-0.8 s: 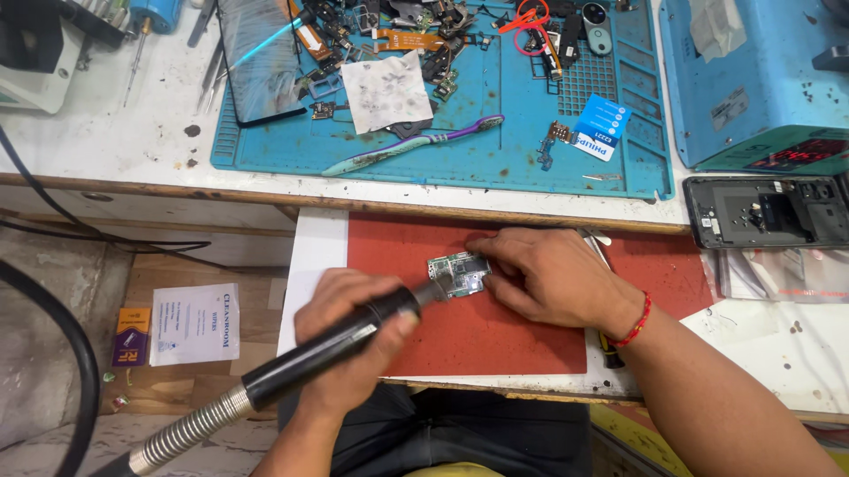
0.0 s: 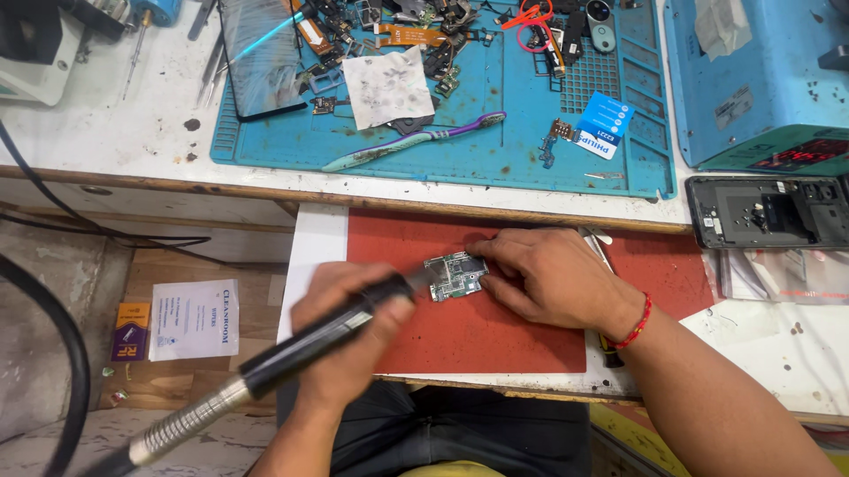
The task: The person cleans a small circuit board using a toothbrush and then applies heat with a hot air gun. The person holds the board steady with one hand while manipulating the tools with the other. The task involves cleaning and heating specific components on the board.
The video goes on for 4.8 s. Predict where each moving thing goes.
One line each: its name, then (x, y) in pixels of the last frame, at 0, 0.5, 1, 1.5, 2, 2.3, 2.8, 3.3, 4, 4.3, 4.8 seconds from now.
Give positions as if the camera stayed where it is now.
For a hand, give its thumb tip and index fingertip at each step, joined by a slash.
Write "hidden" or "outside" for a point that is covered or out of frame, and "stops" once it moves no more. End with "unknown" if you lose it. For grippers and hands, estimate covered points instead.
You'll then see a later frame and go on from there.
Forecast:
black hot air gun: (310, 344) (301, 343) (302, 338) (305, 336) (310, 338) (319, 343) (320, 352) (322, 348) (312, 347) (327, 355) (326, 355)
small green circuit board: (456, 274) (458, 276) (455, 273) (457, 274) (457, 277) (455, 271) (473, 272) stops
left hand: (407, 306)/(386, 270) (393, 299)/(375, 270) (401, 300)/(381, 269) (405, 301)/(386, 272) (410, 302)/(386, 267) (422, 312)/(400, 271) (416, 324)/(398, 287) stops
right hand: (488, 283)/(474, 249) (490, 282)/(477, 246) (487, 281)/(473, 248) (493, 279)/(475, 246) (494, 284)/(477, 250) (490, 278)/(476, 246) (502, 294)/(481, 238) (503, 294)/(476, 249) (505, 291)/(475, 246) stops

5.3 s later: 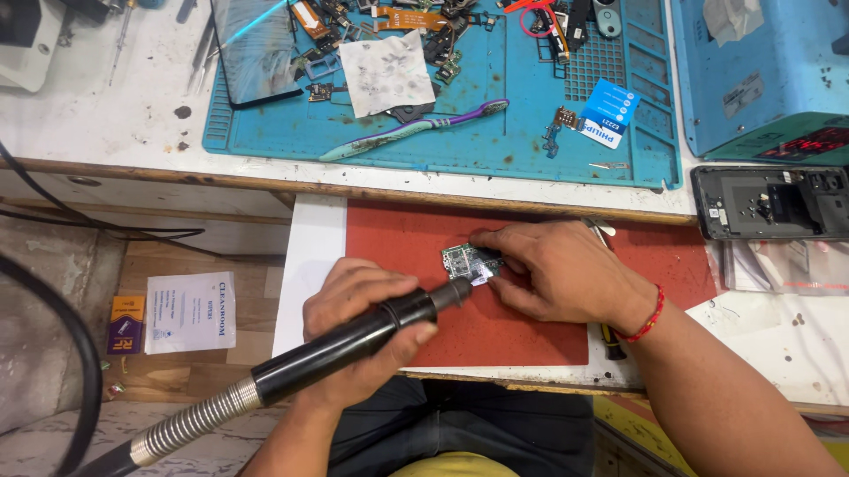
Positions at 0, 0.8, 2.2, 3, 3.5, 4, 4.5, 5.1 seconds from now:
black hot air gun: (329, 350) (315, 343) (328, 344) (327, 349) (327, 346) (333, 346) (334, 344) (309, 337)
small green circuit board: (472, 262) (473, 264) (470, 264) (466, 258) (459, 273) (458, 275) (457, 273) (463, 270)
right hand: (503, 282)/(474, 238) (503, 283)/(476, 238) (498, 285)/(473, 239) (495, 280)/(480, 235) (492, 276)/(479, 239) (496, 281)/(480, 246) (494, 282)/(480, 247) (503, 276)/(492, 243)

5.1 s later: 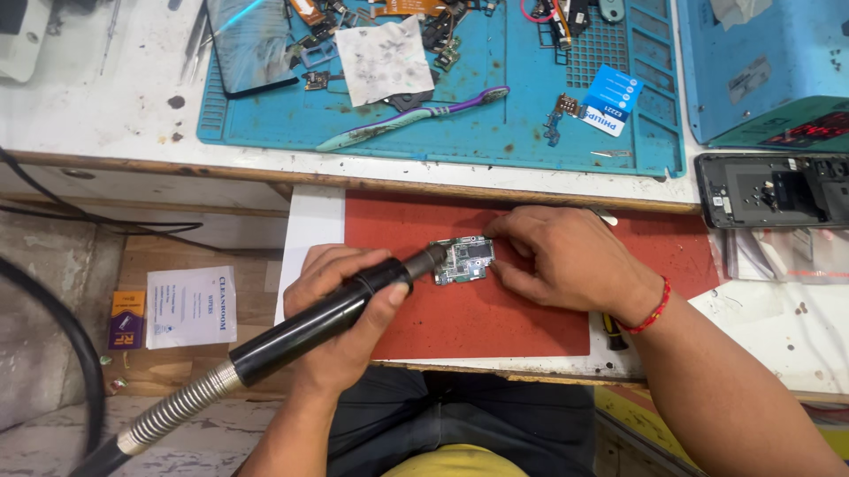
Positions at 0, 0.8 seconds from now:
left hand: (413, 305)/(397, 272) (398, 283)/(380, 255)

